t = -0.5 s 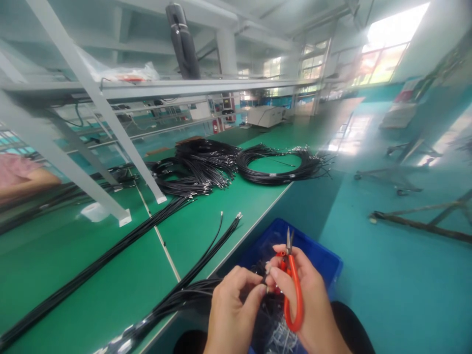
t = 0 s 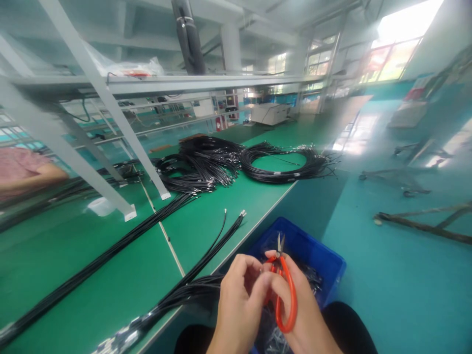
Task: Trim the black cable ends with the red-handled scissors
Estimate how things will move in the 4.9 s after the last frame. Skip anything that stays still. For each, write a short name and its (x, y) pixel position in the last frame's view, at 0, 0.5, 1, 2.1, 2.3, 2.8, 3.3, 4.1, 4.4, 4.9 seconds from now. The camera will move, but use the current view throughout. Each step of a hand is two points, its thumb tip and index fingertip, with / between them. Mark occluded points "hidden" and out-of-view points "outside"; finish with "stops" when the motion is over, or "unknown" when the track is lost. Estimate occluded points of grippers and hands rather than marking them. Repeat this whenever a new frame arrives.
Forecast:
red-handled scissors: (284, 280) (285, 281) (286, 277) (279, 282) (276, 282) (278, 307) (278, 306) (284, 309) (286, 305) (300, 298)
black cable: (262, 271) (260, 271) (259, 268) (260, 273) (260, 271) (248, 263) (254, 266) (257, 268) (258, 268) (262, 266)
left hand: (268, 273)/(263, 276) (264, 269)/(263, 272) (252, 271)/(263, 268) (261, 277)/(262, 282) (264, 279)/(266, 281) (250, 265)/(253, 264) (256, 270)/(257, 268) (257, 269)/(259, 268) (258, 269)/(261, 271) (259, 269)/(263, 273)
right hand: (263, 267)/(270, 256) (269, 268)/(269, 257) (269, 262)/(272, 253) (266, 266)/(269, 249) (266, 268)/(268, 253) (259, 312)/(260, 284) (253, 293)/(252, 288) (260, 304)/(260, 303) (264, 292)/(259, 293) (276, 289)/(280, 275)

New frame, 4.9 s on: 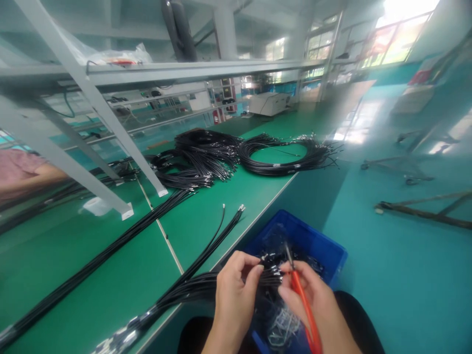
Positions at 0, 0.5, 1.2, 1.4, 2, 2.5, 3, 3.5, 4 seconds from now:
red-handled scissors: (301, 293) (294, 278) (305, 298) (305, 304) (300, 302) (301, 299) (295, 277) (286, 275) (283, 278)
black cable: (261, 262) (270, 270) (260, 261) (258, 264) (257, 267) stops
left hand: (259, 265)/(262, 268) (266, 273)/(270, 281) (259, 264)/(258, 270) (260, 267)/(256, 271) (259, 269)/(256, 273) (260, 272)/(257, 274) (260, 270)/(257, 274) (260, 272)/(258, 281) (259, 270)/(259, 281)
right hand: (275, 285)/(280, 270) (270, 260)/(279, 253) (277, 299)/(274, 277) (291, 311)/(274, 298) (280, 302)/(268, 291) (277, 299)/(271, 296) (269, 271)/(274, 251) (262, 263)/(267, 249) (260, 265)/(269, 250)

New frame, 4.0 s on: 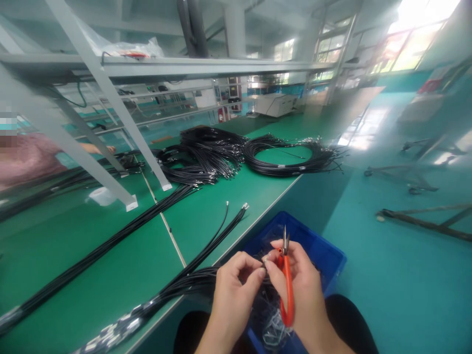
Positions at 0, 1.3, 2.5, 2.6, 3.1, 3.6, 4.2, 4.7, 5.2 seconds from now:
red-handled scissors: (287, 275) (292, 293) (320, 287) (312, 293) (299, 298) (296, 300) (266, 300) (308, 273) (307, 273)
black cable: (263, 265) (250, 263) (265, 261) (262, 258) (262, 262) (265, 269) (215, 243) hidden hidden
left hand: (263, 267)/(262, 277) (251, 263)/(255, 270) (260, 265)/(265, 268) (260, 262)/(263, 267) (260, 265)/(262, 270) (266, 276)/(271, 278) (209, 247)/(212, 250) (267, 266)/(275, 265) (271, 273)/(277, 279)
right hand: (264, 262)/(273, 248) (275, 300)/(260, 288) (295, 285)/(286, 273) (291, 294)/(279, 282) (293, 293)/(273, 286) (273, 303)/(274, 287) (259, 291)/(258, 289) (283, 258)/(289, 243) (285, 256)/(291, 244)

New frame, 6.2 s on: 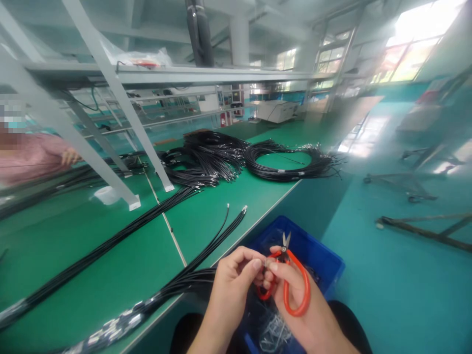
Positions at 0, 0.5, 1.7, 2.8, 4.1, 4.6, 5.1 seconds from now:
red-handled scissors: (288, 273) (285, 272) (286, 269) (279, 296) (286, 298) (284, 306) (287, 276)
black cable: (263, 263) (262, 262) (260, 261) (250, 254) (259, 260) (259, 256) (266, 264)
left hand: (264, 259)/(267, 266) (262, 260)/(260, 270) (260, 266)/(259, 271) (251, 256)/(250, 258) (257, 263)/(262, 264) (257, 260)/(263, 261) (265, 267)/(270, 271)
right hand: (271, 260)/(275, 252) (271, 259)/(273, 251) (269, 254)/(277, 242) (255, 295)/(253, 286) (259, 291)/(259, 288) (265, 304)/(268, 291) (268, 258)/(276, 249)

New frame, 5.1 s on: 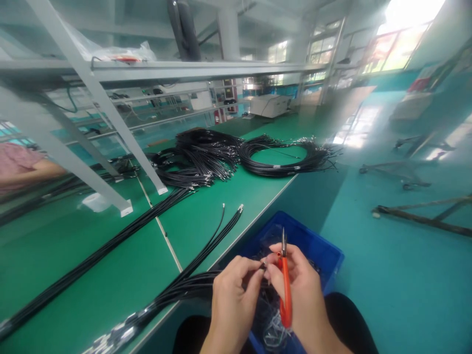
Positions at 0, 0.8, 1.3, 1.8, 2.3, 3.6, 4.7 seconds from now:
red-handled scissors: (285, 278) (280, 298) (290, 299) (290, 295) (289, 295) (290, 297) (284, 273)
black cable: (262, 266) (253, 262) (249, 264) (249, 264) (248, 264) (244, 264) (249, 268)
left hand: (261, 270)/(267, 273) (252, 264)/(258, 266) (249, 265)/(257, 270) (249, 264)/(256, 271) (248, 266)/(255, 272) (246, 268)/(247, 271) (249, 270)/(252, 282)
right hand: (264, 260)/(272, 250) (262, 287)/(260, 267) (271, 307)/(256, 295) (270, 300)/(258, 292) (271, 302)/(259, 297) (278, 315)/(257, 304) (257, 270)/(258, 248)

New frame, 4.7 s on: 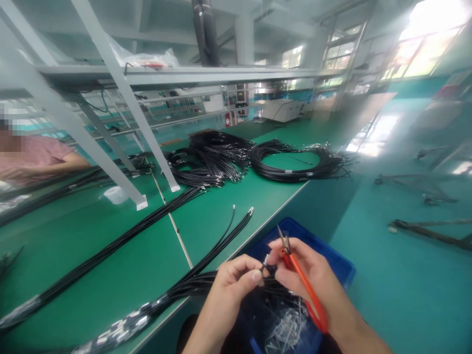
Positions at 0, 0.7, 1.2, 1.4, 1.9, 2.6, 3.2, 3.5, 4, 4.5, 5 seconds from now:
red-handled scissors: (299, 277) (282, 273) (312, 271) (319, 270) (274, 296) (307, 278) (303, 278) (299, 286) (299, 282) (296, 278) (294, 276)
black cable: (263, 268) (257, 274) (268, 270) (278, 281) (214, 249) hidden hidden hidden hidden hidden hidden
left hand: (263, 270)/(266, 282) (258, 272)/(260, 286) (264, 271)/(270, 275) (287, 297)/(292, 295) (210, 247)/(209, 253) (270, 270)/(277, 272) (274, 277)/(281, 278) (280, 275)/(277, 283) (273, 270)/(271, 279) (262, 270)/(269, 266) (271, 273)/(271, 284)
right hand: (272, 271)/(273, 250) (262, 270)/(261, 247) (292, 251)/(292, 238) (297, 250)/(301, 237) (271, 289)/(265, 285) (284, 263)/(289, 247) (285, 263)/(288, 250) (276, 271)/(283, 257) (280, 265)/(283, 255) (280, 261)/(282, 252) (274, 260)/(280, 247)

